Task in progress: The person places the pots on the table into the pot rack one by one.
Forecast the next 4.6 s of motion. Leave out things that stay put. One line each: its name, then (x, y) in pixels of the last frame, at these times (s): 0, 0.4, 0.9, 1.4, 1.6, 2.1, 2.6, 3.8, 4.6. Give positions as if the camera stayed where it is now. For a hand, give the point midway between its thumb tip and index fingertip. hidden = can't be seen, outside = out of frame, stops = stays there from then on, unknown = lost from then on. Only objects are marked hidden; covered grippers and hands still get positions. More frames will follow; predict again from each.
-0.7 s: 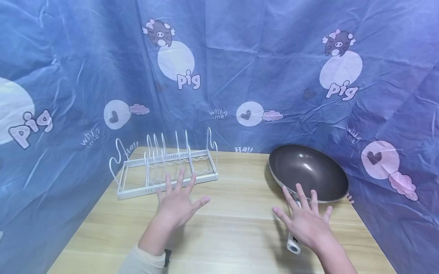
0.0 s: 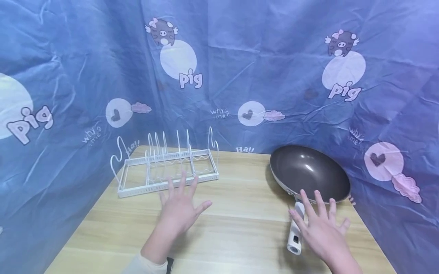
white frying pan with black interior: (309, 175) (309, 175) (309, 175) (309, 175) (309, 175) (309, 175) (311, 176) (317, 172) (300, 157)
left hand: (208, 188) (224, 194) (241, 200) (269, 219) (280, 225) (306, 237) (308, 242) (285, 261) (267, 258)
right hand: (303, 200) (318, 203) (324, 216) (308, 216) (304, 214) (303, 208) (305, 208) (295, 212) (276, 209)

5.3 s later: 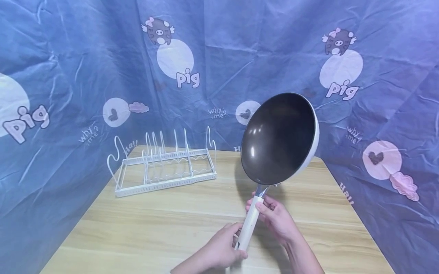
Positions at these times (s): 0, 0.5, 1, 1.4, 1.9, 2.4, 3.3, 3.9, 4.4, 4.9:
white frying pan with black interior: (280, 142) (273, 134) (259, 128) (246, 124) (224, 122) (208, 129) (200, 145) stops
left hand: (252, 244) (246, 238) (240, 236) (235, 234) (228, 234) (221, 241) (210, 239) (206, 232) stops
right hand: (258, 201) (252, 198) (243, 195) (235, 192) (223, 191) (210, 193) (201, 195) (200, 193) (202, 196) (203, 197)

